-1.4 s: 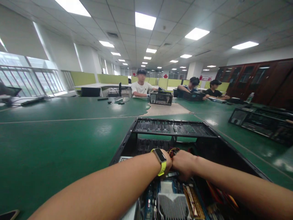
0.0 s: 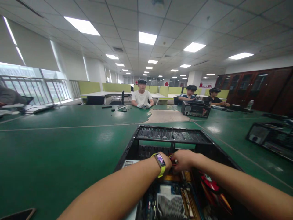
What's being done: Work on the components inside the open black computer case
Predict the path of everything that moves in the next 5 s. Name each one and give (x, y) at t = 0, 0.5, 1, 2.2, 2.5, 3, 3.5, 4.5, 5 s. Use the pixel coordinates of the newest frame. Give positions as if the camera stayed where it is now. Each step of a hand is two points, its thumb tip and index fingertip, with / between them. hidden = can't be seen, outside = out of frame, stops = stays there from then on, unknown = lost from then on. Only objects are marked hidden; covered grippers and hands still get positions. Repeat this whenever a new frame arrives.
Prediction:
black computer case with silver heatsink: (183, 177) (191, 201) (162, 116) (148, 98) stops
black computer case with dark fan: (272, 141) (272, 141) (272, 141) (272, 141) (272, 141) (272, 141) (226, 150) (167, 167) (167, 167)
left hand: (166, 185)/(168, 172) (97, 200)/(106, 180) (141, 125)/(132, 123) unknown

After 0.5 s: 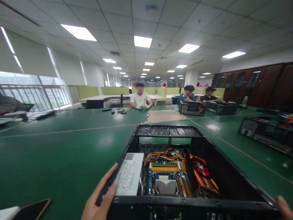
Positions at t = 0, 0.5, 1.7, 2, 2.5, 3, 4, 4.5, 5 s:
black computer case with silver heatsink: (179, 174) (159, 114) (145, 100) stops
black computer case with dark fan: (268, 134) (268, 134) (268, 134) (268, 134) (268, 134) (217, 143) (165, 159) stops
left hand: (110, 177)/(114, 166) (141, 124)/(133, 123) unknown

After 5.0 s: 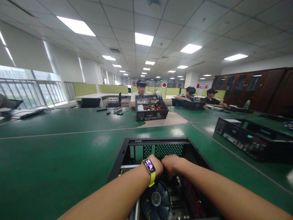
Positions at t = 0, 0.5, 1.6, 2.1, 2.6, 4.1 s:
black computer case with dark fan: (165, 182) (165, 182) (163, 154) (156, 116) stops
left hand: (155, 180)/(161, 177) (156, 180)/(159, 169) (137, 163)/(134, 150) (140, 172)/(137, 171) unknown
right hand: (169, 185)/(165, 171) (167, 177)/(163, 165) (180, 157)/(183, 144) (158, 180)/(156, 171) (152, 210)/(158, 215) (153, 213)/(161, 219)

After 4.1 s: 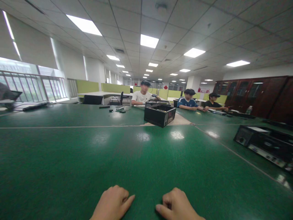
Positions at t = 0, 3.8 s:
left hand: (133, 194)/(123, 210) (172, 176)/(174, 173)
right hand: (159, 208)/(167, 216) (191, 179)/(184, 172)

